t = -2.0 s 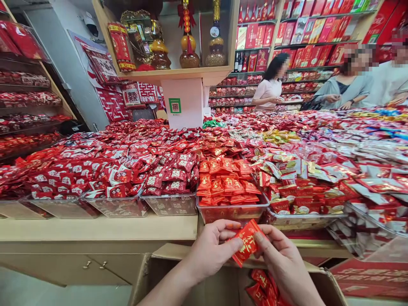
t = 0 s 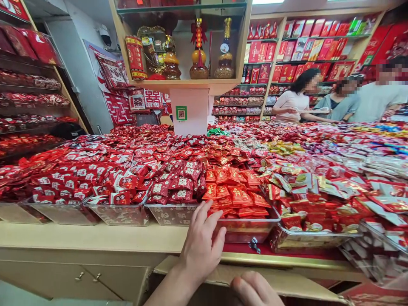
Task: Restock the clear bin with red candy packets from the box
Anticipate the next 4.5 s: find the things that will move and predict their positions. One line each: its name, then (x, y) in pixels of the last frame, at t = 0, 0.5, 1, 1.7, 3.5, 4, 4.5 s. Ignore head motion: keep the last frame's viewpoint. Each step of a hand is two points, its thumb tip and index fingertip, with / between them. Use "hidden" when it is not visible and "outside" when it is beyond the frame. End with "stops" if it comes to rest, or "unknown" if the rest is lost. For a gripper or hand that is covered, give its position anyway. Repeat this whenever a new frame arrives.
red candy packet with gold lettering: hidden hidden outside (255, 243) hidden hidden hidden
left hand: (220, 228)/(223, 212) (239, 249)/(248, 238) (243, 238)/(251, 237) (254, 244)/(250, 242) (248, 246)/(249, 252) (251, 250)/(251, 255) (245, 239)/(246, 243)

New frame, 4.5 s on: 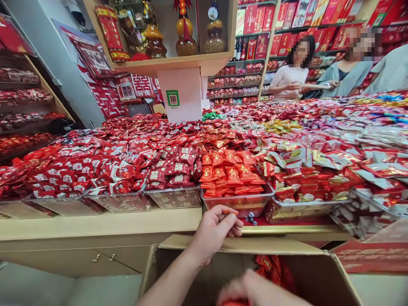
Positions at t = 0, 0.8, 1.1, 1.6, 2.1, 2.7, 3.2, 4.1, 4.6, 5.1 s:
red candy packet with gold lettering: hidden (261, 224) (257, 220) (263, 231) (256, 216) (247, 209) (240, 148) (236, 153) stops
red candy packet with gold lettering: hidden (232, 222) (232, 224) (239, 234) (238, 233) (238, 253) (228, 222) (222, 208) (236, 209) (230, 212)
left hand: (237, 213)/(238, 216) (245, 216)/(247, 217) (245, 219)/(245, 229) (259, 231)/(254, 238) (255, 226)/(256, 229) (246, 219)/(252, 218) (233, 213)/(224, 198) (223, 207)/(215, 190) (226, 202)/(231, 203) (227, 205)/(215, 188)

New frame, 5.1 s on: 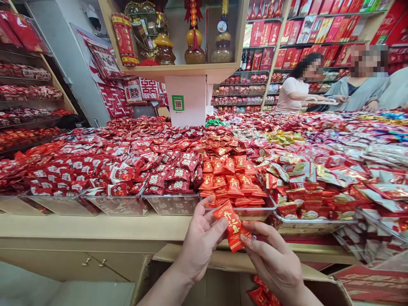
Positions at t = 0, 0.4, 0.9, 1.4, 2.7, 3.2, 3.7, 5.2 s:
red candy packet with gold lettering: (231, 225) (225, 226) (218, 161) (217, 163) hidden hidden hidden hidden
red candy packet with gold lettering: hidden hidden hidden hidden hidden hidden (246, 262) (237, 227)
left hand: (228, 218)/(216, 198) (232, 228)/(225, 207) (214, 157)/(213, 152) (214, 158)/(213, 155) (221, 246)/(233, 242) outside/(275, 301) (247, 240)/(260, 248) (245, 224)/(230, 198)
right hand: (248, 243)/(240, 242) (240, 245)/(230, 246) (228, 167)/(229, 157) (228, 168)/(224, 160) (242, 290)/(234, 293) unknown

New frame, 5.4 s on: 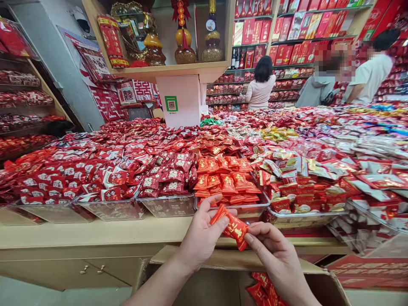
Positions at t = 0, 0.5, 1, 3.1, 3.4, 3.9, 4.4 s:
red candy packet with gold lettering: (231, 225) (241, 234) (207, 181) hidden hidden hidden hidden
red candy packet with gold lettering: hidden hidden hidden (244, 273) (232, 235) (228, 229) hidden
left hand: (232, 214)/(222, 197) (221, 207)/(224, 202) (197, 200)/(202, 184) (237, 219)/(245, 215) (238, 221)/(238, 223) (229, 214)/(229, 216) (227, 219)/(230, 217)
right hand: (250, 240)/(250, 236) (252, 247)/(247, 229) (217, 186)/(209, 177) (243, 274)/(234, 264) (236, 242)/(235, 242) (239, 257)/(235, 234) (254, 187)/(251, 187)

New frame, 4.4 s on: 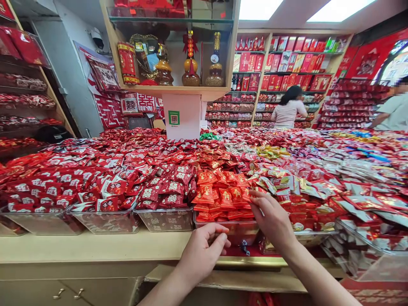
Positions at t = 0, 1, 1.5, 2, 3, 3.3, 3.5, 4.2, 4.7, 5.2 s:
red candy packet with gold lettering: hidden hidden hidden (244, 274) (243, 252) (235, 244) (234, 244) (230, 197) (227, 196) (227, 196)
red candy packet with gold lettering: hidden hidden hidden (263, 280) (215, 231) (211, 232) (208, 230) stops
left hand: (227, 233)/(230, 232) (230, 245)/(234, 246) (237, 263)/(243, 262) (227, 235)/(238, 241) (231, 234)/(227, 238) (231, 236)/(225, 240) (226, 232)/(221, 235) (208, 215)/(216, 229) (202, 214)/(220, 238) (200, 213)/(221, 235)

